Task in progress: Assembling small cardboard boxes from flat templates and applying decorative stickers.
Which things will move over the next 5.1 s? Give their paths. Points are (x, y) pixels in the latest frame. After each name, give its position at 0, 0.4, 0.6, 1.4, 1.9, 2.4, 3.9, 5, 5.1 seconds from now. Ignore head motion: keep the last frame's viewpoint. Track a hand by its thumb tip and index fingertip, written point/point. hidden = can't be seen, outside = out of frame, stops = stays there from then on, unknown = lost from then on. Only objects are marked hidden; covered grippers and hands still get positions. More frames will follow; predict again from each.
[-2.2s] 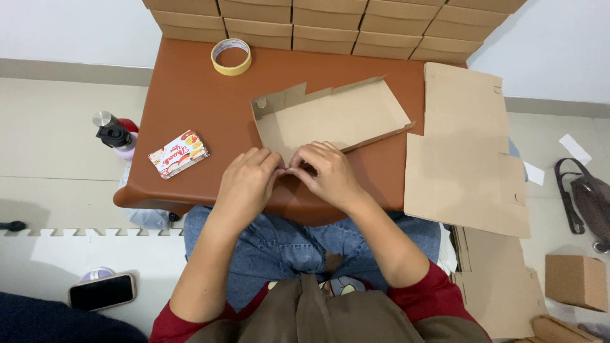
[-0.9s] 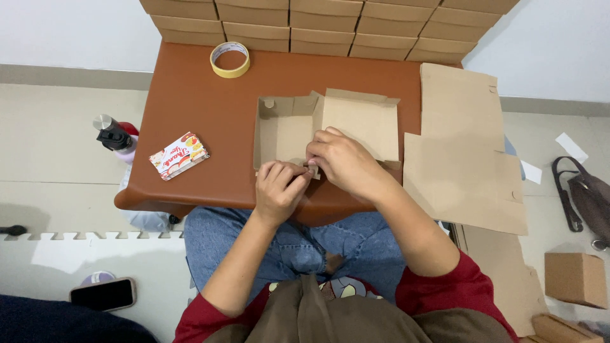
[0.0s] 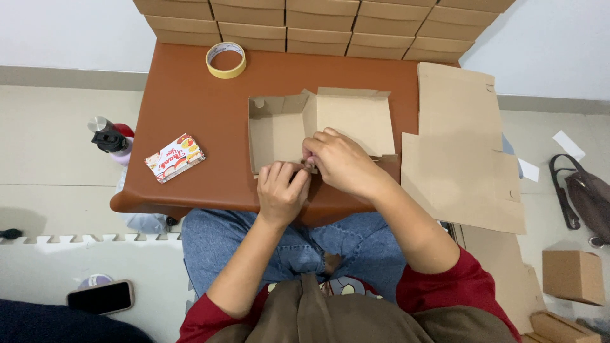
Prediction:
brown cardboard box with hinged lid: (319, 124) (313, 119) (312, 116) (311, 110) (319, 118) (314, 127) stops
left hand: (306, 165)/(303, 175) (301, 166)/(299, 166) (299, 167)/(298, 158) (275, 185)/(293, 157) (281, 160)/(302, 142) (287, 147)/(283, 146) (324, 165)/(321, 166) stops
right hand: (311, 158)/(312, 161) (314, 172)/(305, 155) (319, 164)/(308, 153) (352, 140)/(337, 130) (368, 180)/(353, 185) (339, 179)/(334, 177) (330, 178)/(332, 186) stops

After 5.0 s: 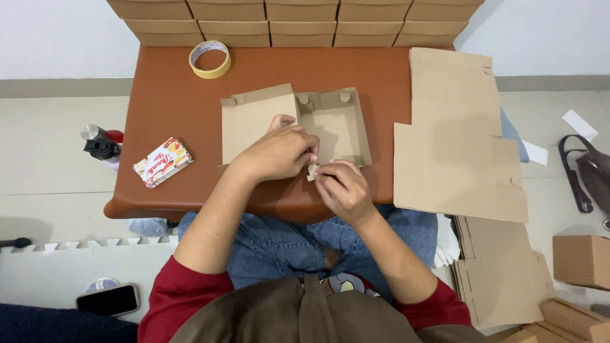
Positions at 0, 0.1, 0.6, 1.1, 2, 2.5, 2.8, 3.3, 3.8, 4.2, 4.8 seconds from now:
brown cardboard box with hinged lid: (297, 120) (298, 120) (295, 118) (292, 118) (291, 124) (298, 127) (302, 126) (302, 128) (302, 127) (295, 123) (312, 133)
left hand: (312, 158)/(307, 160) (311, 158)/(307, 158) (311, 167)/(313, 159) (305, 164)/(306, 156) (234, 170)/(237, 168) (256, 177)/(263, 173) (256, 169)/(258, 169) (257, 173)/(255, 172) (264, 189)/(260, 178) (263, 184)/(259, 180) (250, 173)/(275, 162)
right hand: (317, 171)/(320, 180) (316, 171)/(319, 178) (318, 165)/(321, 172) (320, 168)/(315, 153) (297, 171)/(294, 148) (272, 171)/(269, 175) (274, 173)/(271, 176) (278, 176)/(275, 182) (278, 172)/(276, 177) (279, 173)/(279, 178) (368, 157)/(362, 167)

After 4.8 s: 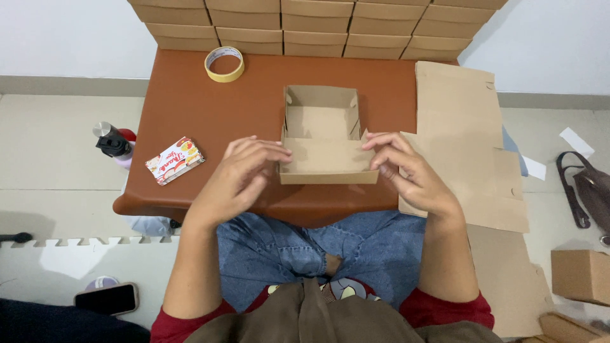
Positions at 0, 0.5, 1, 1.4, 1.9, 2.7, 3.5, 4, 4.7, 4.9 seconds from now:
brown cardboard box with hinged lid: (325, 138) (348, 135) (346, 137) (343, 135) (346, 133) (346, 127) (329, 115) stops
left hand: (263, 175)/(288, 165) (345, 185)/(344, 164) (348, 182)/(342, 190) (347, 183)/(341, 195) (349, 189)/(348, 184) (355, 176)/(358, 144) (349, 188)/(346, 174) (235, 166)/(226, 143) (176, 165)/(133, 139) (177, 167)/(132, 138)
right hand: (378, 163)/(372, 172) (368, 181)/(364, 170) (370, 178)/(356, 173) (358, 191)/(353, 180) (362, 193)/(362, 180) (373, 176)/(370, 171) (352, 166)/(357, 128) (327, 157)/(326, 139) (177, 146)/(168, 137) (183, 142)/(181, 140)

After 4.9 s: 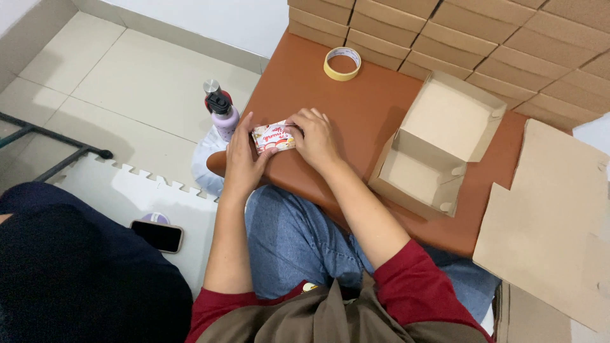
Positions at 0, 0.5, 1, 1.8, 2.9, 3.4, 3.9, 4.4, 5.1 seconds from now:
brown cardboard box with hinged lid: (437, 145) (437, 145) (437, 145) (437, 145) (435, 158) (433, 168) (427, 187) (430, 187) (426, 184)
Thank You sticker: (274, 136) (317, 167) (421, 195) (410, 184) (418, 181) (418, 181) hidden hidden hidden
left hand: (278, 150)/(251, 113) (300, 181)/(305, 186) (400, 180)/(390, 185) (391, 159)/(393, 167) (405, 132)/(395, 131) (390, 143)/(394, 139) (383, 158)/(405, 134) (378, 201)/(396, 176) (375, 197)/(386, 179)
right hand: (287, 129)/(287, 127) (313, 185)/(317, 184) (438, 211)/(438, 205) (427, 182)/(425, 183) (479, 158)/(475, 160) (480, 177)/(480, 167) (480, 210)/(479, 173) (458, 225)/(468, 197) (445, 227)/(457, 203)

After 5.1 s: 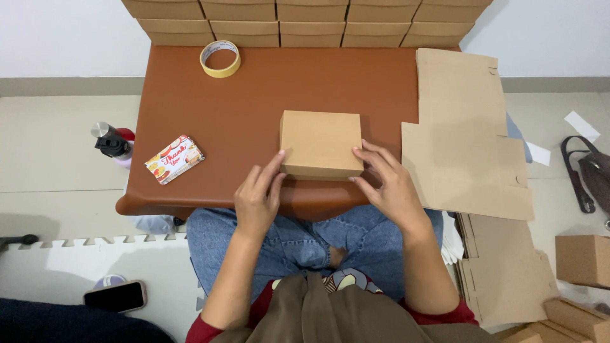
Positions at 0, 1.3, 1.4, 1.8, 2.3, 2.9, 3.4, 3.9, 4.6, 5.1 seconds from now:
brown cardboard box with hinged lid: (321, 144) outside outside outside outside hidden hidden hidden hidden hidden
flat cardboard box template: (464, 137) (464, 137) (464, 137) (464, 137) (464, 137) (464, 137) (464, 137) (464, 137) (485, 130) (485, 131)
left hand: (282, 173)/(282, 153) outside outside outside outside (321, 172)/(315, 143) (341, 162)/(337, 137) (368, 165)/(373, 141) (429, 217)/(440, 170) (427, 214)/(441, 164)
right hand: (353, 178)/(354, 152) outside outside outside outside (338, 169)/(333, 147) (349, 168)/(348, 143) (383, 204)/(380, 185) (456, 211)/(462, 193) (453, 212)/(462, 188)

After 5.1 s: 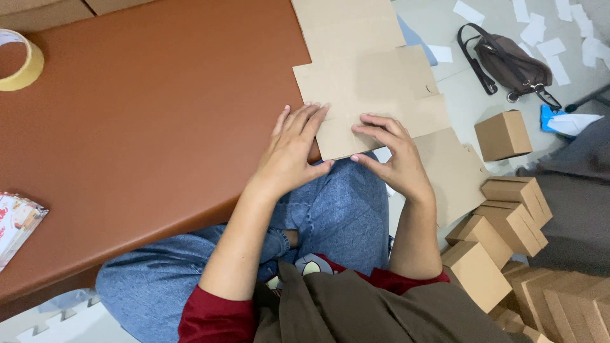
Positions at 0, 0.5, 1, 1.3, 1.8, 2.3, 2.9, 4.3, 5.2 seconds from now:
flat cardboard box template: (360, 59) (361, 56) (364, 60) (365, 55) (356, 20) (463, 2) hidden (154, 112) (157, 111)
left hand: (328, 168)/(326, 109) (328, 165)/(321, 100) (328, 166)/(315, 97) (327, 164)/(323, 141) (325, 149)/(319, 144) (322, 146)/(320, 135) (323, 155)/(322, 144) (117, 186)/(82, 173) (109, 193)/(107, 170)
right hand: (351, 158)/(352, 130) (344, 161)/(347, 127) (360, 142)/(356, 128) (381, 121)/(376, 126) (415, 74)/(410, 72) outside unknown

